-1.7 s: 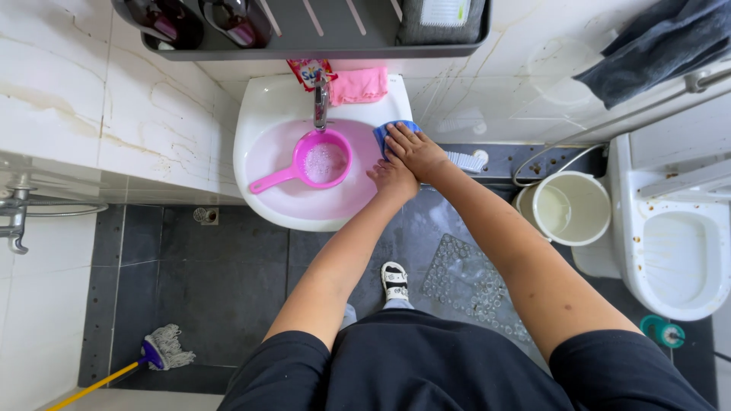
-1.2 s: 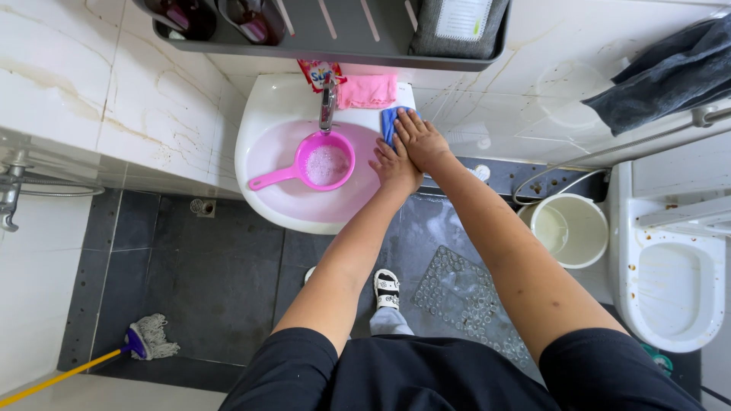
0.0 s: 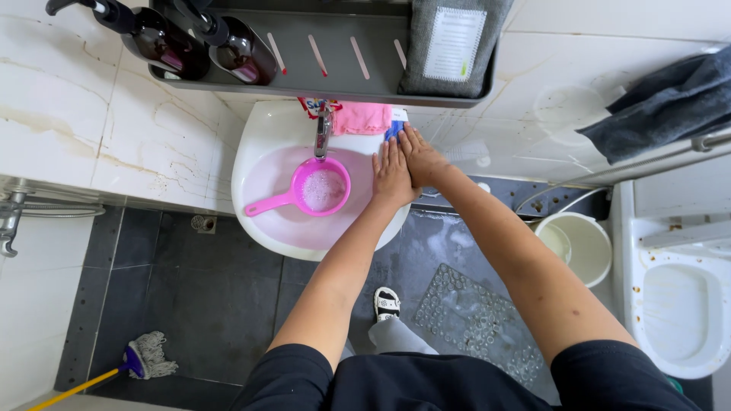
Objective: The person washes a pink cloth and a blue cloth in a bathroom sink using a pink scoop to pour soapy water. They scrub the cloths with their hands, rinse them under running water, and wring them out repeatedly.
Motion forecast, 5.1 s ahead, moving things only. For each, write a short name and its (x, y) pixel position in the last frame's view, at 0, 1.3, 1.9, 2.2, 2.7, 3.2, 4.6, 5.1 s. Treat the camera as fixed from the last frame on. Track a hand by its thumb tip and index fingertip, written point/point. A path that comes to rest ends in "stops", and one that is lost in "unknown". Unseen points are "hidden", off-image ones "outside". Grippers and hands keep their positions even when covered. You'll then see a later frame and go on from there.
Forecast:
blue cloth: (395, 130) (397, 208) (335, 242) (322, 245) (267, 215) (262, 201) (320, 247) (329, 245)
left hand: (417, 189)/(397, 140) (362, 245)/(364, 224) (284, 253)/(287, 241) (270, 249)/(273, 237) (224, 221)/(235, 201) (231, 215)/(243, 195) (307, 219)/(309, 216) (289, 219)/(290, 218)
right hand: (408, 172)/(394, 138) (378, 250)/(370, 217) (295, 254)/(303, 242) (279, 250)/(289, 240) (244, 223)/(251, 206) (249, 215)/(259, 198) (309, 264)/(316, 247) (279, 254)/(293, 241)

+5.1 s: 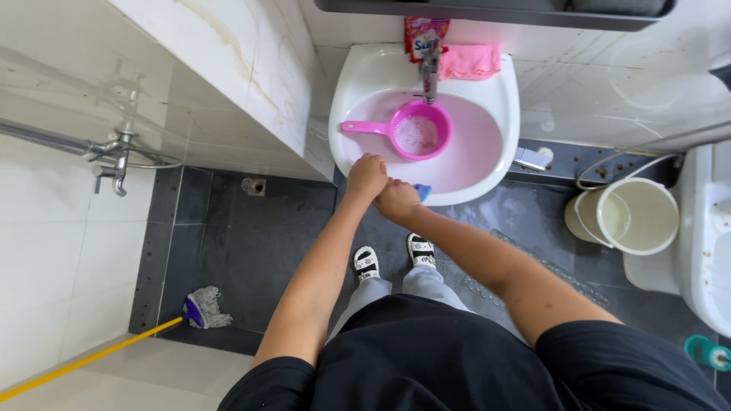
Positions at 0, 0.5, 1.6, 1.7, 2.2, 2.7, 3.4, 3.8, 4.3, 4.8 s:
blue cloth: (420, 192) (403, 187) (428, 193) (429, 192) (455, 190) (495, 146) (520, 117) (519, 121) (508, 140) (512, 156)
pink plastic scoop: (417, 130) (407, 128) (436, 138) (442, 134) (458, 128) (471, 112) (494, 85) (496, 85) (494, 85) (500, 84)
left hand: (384, 163)/(383, 164) (374, 143)/(377, 120) (410, 169)/(407, 159) (417, 166)/(415, 156) (428, 163)/(425, 151) (443, 151)/(437, 139) (463, 121)/(458, 110) (471, 124)/(456, 105) (472, 131)/(458, 119) (486, 119)/(483, 120)
right hand: (371, 199)/(382, 188) (358, 192)/(359, 177) (383, 204)/(386, 193) (383, 204)/(384, 192) (412, 199)/(413, 191) (512, 128)/(501, 127) (519, 99)/(522, 95) (532, 100)/(524, 100) (528, 125)/(521, 124) (511, 152)/(512, 137)

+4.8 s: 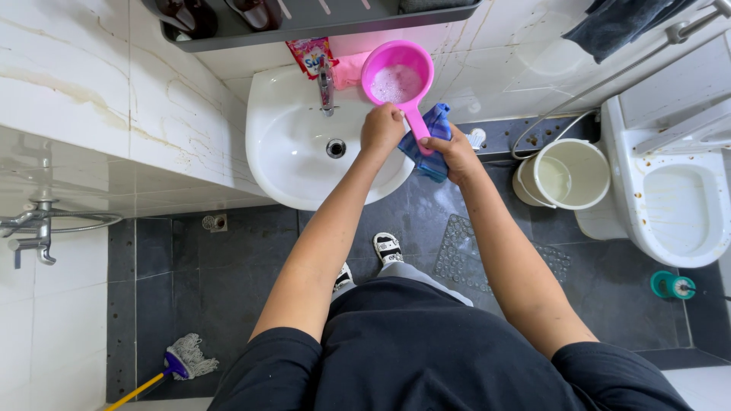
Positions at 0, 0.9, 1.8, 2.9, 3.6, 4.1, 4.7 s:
blue cloth: (427, 144) (433, 140) (404, 162) (278, 171) (293, 110) (326, 98) (292, 98)
pink plastic scoop: (399, 78) (395, 77) (400, 63) stops
left hand: (400, 112)/(399, 114) (406, 105)/(400, 107) (380, 165)/(376, 174) (280, 172)/(260, 154) (293, 108)/(268, 84) (317, 99)/(299, 67) (284, 105)/(256, 92)
right hand: (423, 141)/(423, 126) (456, 121)/(441, 116) (373, 200)/(373, 191) (261, 204)/(253, 176) (256, 132)/(259, 116) (289, 119)/(294, 114) (265, 135)/(253, 110)

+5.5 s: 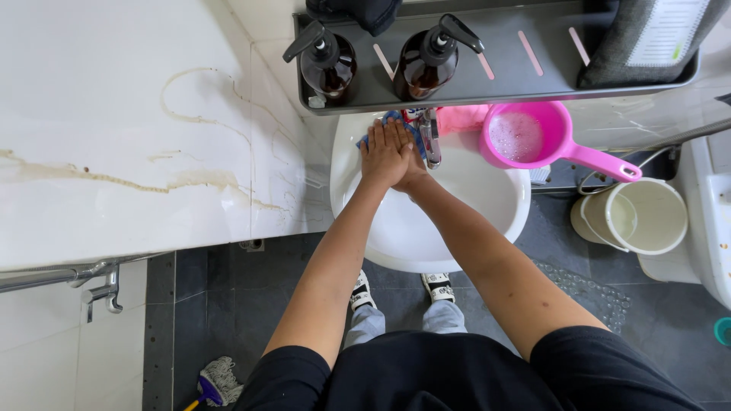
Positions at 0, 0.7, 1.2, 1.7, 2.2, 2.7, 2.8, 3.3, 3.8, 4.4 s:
blue cloth: (400, 131) (393, 133) (386, 128) (346, 171) (411, 252) (481, 235) (484, 236) (429, 247) (425, 205) (435, 202)
left hand: (408, 144)/(386, 120) (383, 133)/(359, 113) (378, 128)/(350, 112) (359, 191)/(328, 173) (385, 236)/(363, 217) (475, 249)/(454, 238) (479, 246)/(456, 230) (432, 232)/(406, 243) (430, 231)/(405, 214) (432, 222)/(410, 197)
right hand: (404, 183)/(399, 148) (399, 194)/(397, 154) (331, 171)/(330, 132) (324, 216)/(327, 181) (371, 267)/(370, 252) (447, 266)/(442, 254) (446, 279)/(446, 259) (411, 242)/(406, 248) (413, 233)/(403, 209) (414, 223)/(411, 195)

